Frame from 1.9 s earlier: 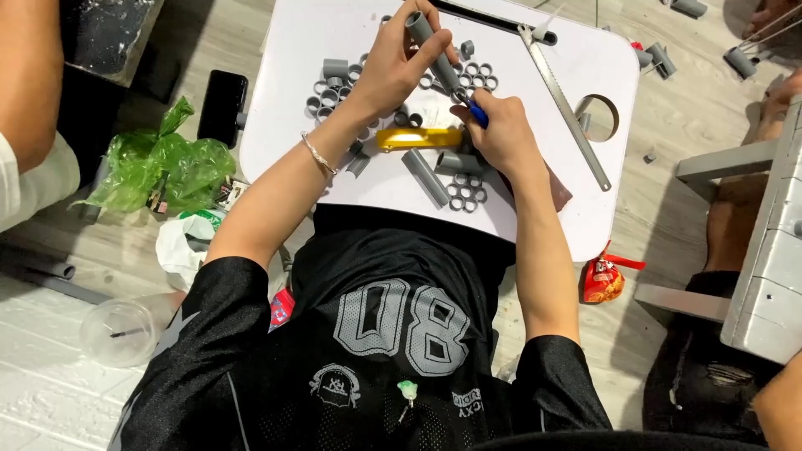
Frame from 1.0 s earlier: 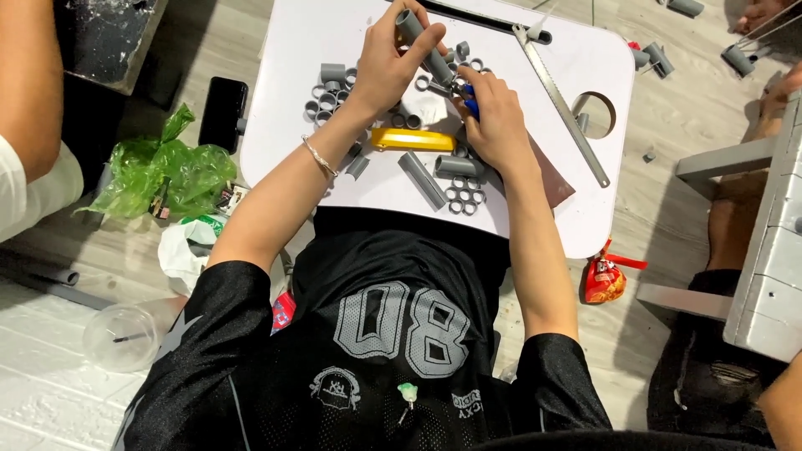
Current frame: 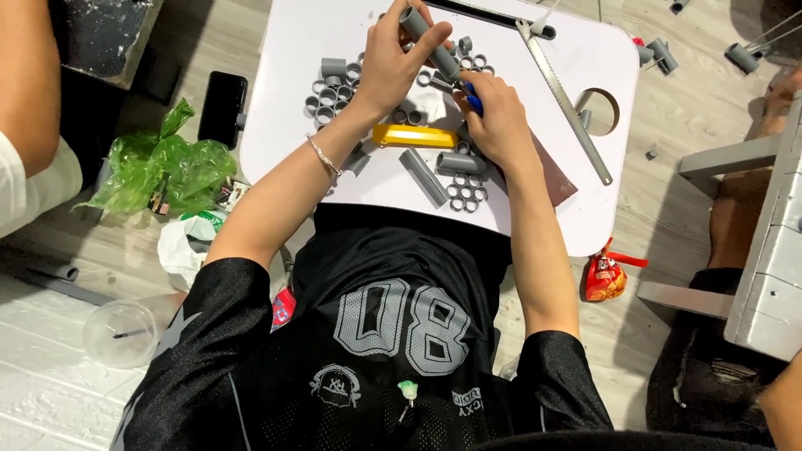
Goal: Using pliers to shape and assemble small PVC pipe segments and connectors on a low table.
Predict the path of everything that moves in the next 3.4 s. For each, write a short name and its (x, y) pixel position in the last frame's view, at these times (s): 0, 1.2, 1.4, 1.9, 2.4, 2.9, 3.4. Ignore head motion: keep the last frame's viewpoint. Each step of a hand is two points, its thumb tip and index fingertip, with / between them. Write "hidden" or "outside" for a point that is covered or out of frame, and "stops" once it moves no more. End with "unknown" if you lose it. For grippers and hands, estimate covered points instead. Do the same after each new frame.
grey PVC pipe segment: (430, 43) (427, 44) (427, 41) (425, 43) (425, 44) (412, 44) (409, 42)
blue-handled pliers: (470, 96) (469, 97) (468, 98) (464, 99) (486, 87) (476, 87) (478, 65)
left hand: (450, 38)/(437, 26) (449, 33)/(436, 25) (447, 31)/(433, 26) (446, 29)/(430, 30) (439, 27)/(430, 28) (441, 46)/(426, 36) (421, 49)/(409, 33)
right hand: (467, 108)/(462, 77) (457, 96)/(470, 105) (461, 107)/(464, 106) (457, 107)/(458, 110) (462, 87)/(463, 87) (453, 85)/(451, 85) (454, 69)/(450, 66)

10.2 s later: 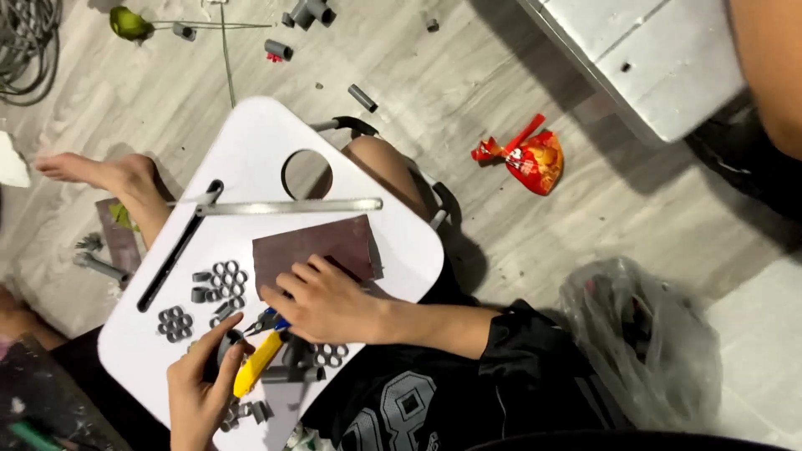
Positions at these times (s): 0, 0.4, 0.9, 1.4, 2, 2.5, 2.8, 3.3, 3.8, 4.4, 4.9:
grey PVC pipe segment: (226, 351) (231, 291) (222, 297) (218, 300) (218, 320) (239, 353) (225, 385) (214, 398) (187, 389) (204, 376) (195, 352)
blue-handled pliers: (271, 322) (278, 360) (284, 349) (277, 359) (283, 360) (330, 371) (452, 204) (469, 192) (292, 291) (225, 310) (226, 308)
white folding lap table: (263, 276) (263, 276) (263, 276) (263, 276) (263, 276) (263, 276) (293, 270) (302, 267) (229, 355) stops
left hand: (244, 349)/(240, 320) (243, 291)/(240, 269) (229, 289)/(238, 275) (226, 296)/(231, 275) (220, 311)/(229, 300) (242, 343)/(250, 326) (234, 368)/(246, 352) (213, 381)/(220, 369) (179, 388)/(185, 367) (180, 370)/(197, 347) (195, 349)/(185, 331)
right hand: (289, 319)/(267, 288) (284, 363)/(259, 339) (295, 339)/(279, 318) (290, 348)/(276, 325) (295, 341)/(282, 324) (314, 359)/(305, 340) (419, 203)/(427, 179) (444, 211)/(444, 184) (289, 301)/(258, 289) (224, 322)/(212, 318) (231, 313)/(203, 311)

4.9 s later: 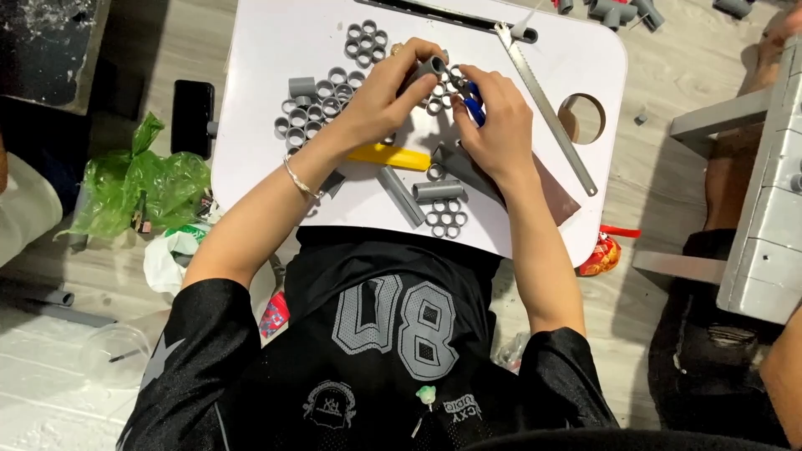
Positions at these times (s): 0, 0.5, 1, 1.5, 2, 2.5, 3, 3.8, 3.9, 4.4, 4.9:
left hand: (434, 82)/(447, 62) (433, 86)/(441, 70) (430, 81)/(436, 65) (433, 78)/(437, 65) (437, 79)/(451, 63) (444, 76)/(447, 66) (444, 83)/(459, 41) (435, 76)/(453, 52) (435, 80)/(453, 55) (439, 99)/(435, 92) (432, 104)/(431, 100)

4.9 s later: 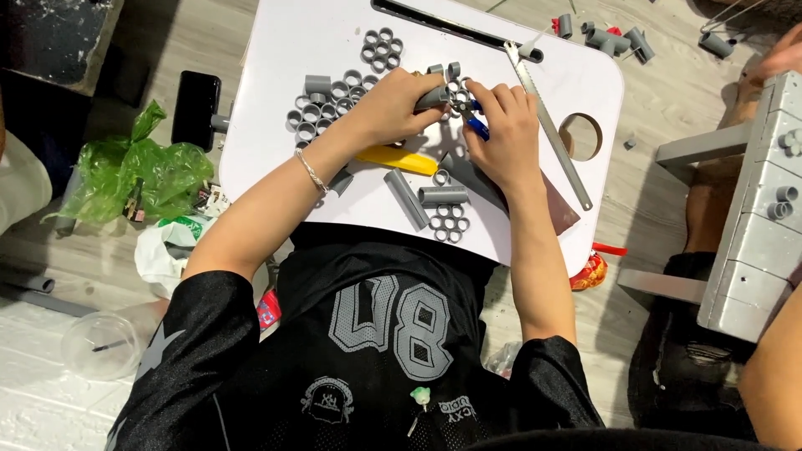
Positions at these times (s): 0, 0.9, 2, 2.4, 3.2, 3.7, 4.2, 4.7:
grey PVC pipe segment: (427, 99) (430, 98) (430, 91) (436, 91) (439, 87) (438, 86) (421, 35) (409, 62)
blue-handled pliers: (472, 118) (471, 122) (472, 124) (472, 120) (472, 117) (469, 115) (448, 111) (430, 127)
left hand: (442, 111)/(441, 108) (437, 109)/(433, 99) (435, 102)/(431, 85) (438, 103)/(437, 89) (440, 100)/(437, 75) (443, 96)/(439, 68) (455, 22)/(451, 18) (455, 18)/(434, 30)
right hand: (467, 125)/(468, 82) (460, 125)/(459, 98) (452, 127)/(450, 115) (453, 120)/(456, 94) (454, 115)/(459, 99) (456, 118)/(451, 116) (429, 101)/(432, 122) (417, 95)/(420, 125)

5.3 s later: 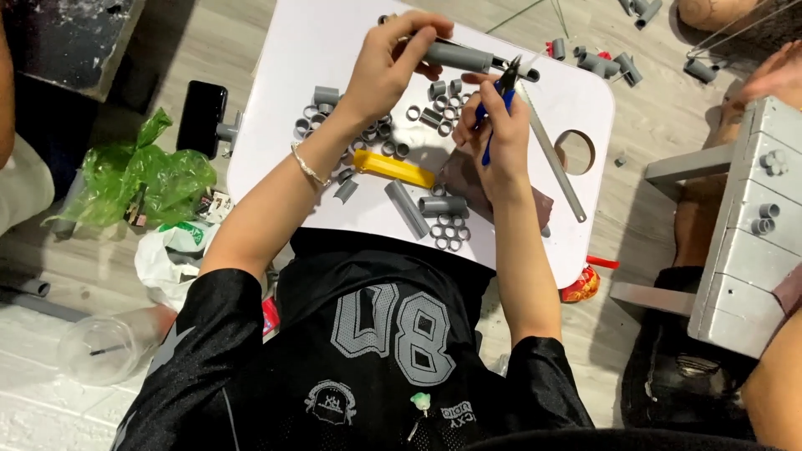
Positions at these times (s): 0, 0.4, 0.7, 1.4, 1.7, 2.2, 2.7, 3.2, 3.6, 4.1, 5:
grey PVC pipe segment: (445, 54) (474, 78) (458, 73) (454, 93) (457, 97) (451, 94) (450, 91) (442, 80) (440, 72) (444, 69) (447, 75)
blue-handled pliers: (499, 98) (509, 101) (498, 104) (499, 110) (500, 110) (501, 110) (498, 105) (484, 110) (475, 111) (484, 102) (480, 103)
left hand: (433, 36)/(451, 29) (468, 95)/(485, 67) (454, 86)/(473, 53) (451, 98)/(477, 67) (460, 99)/(486, 78) (463, 93)/(482, 79) (462, 97)/(478, 76) (463, 80)/(475, 65) (451, 71)/(466, 51) (468, 80)/(471, 35) (454, 84)/(471, 46)
right hand: (488, 85)/(469, 78) (484, 96)/(479, 96) (473, 104)/(471, 96) (474, 99)/(473, 95) (476, 98)/(475, 96) (476, 95)/(470, 100) (474, 97)/(469, 96) (460, 116)/(464, 91) (466, 128)/(474, 83) (455, 123)/(474, 75) (467, 109)/(474, 81)

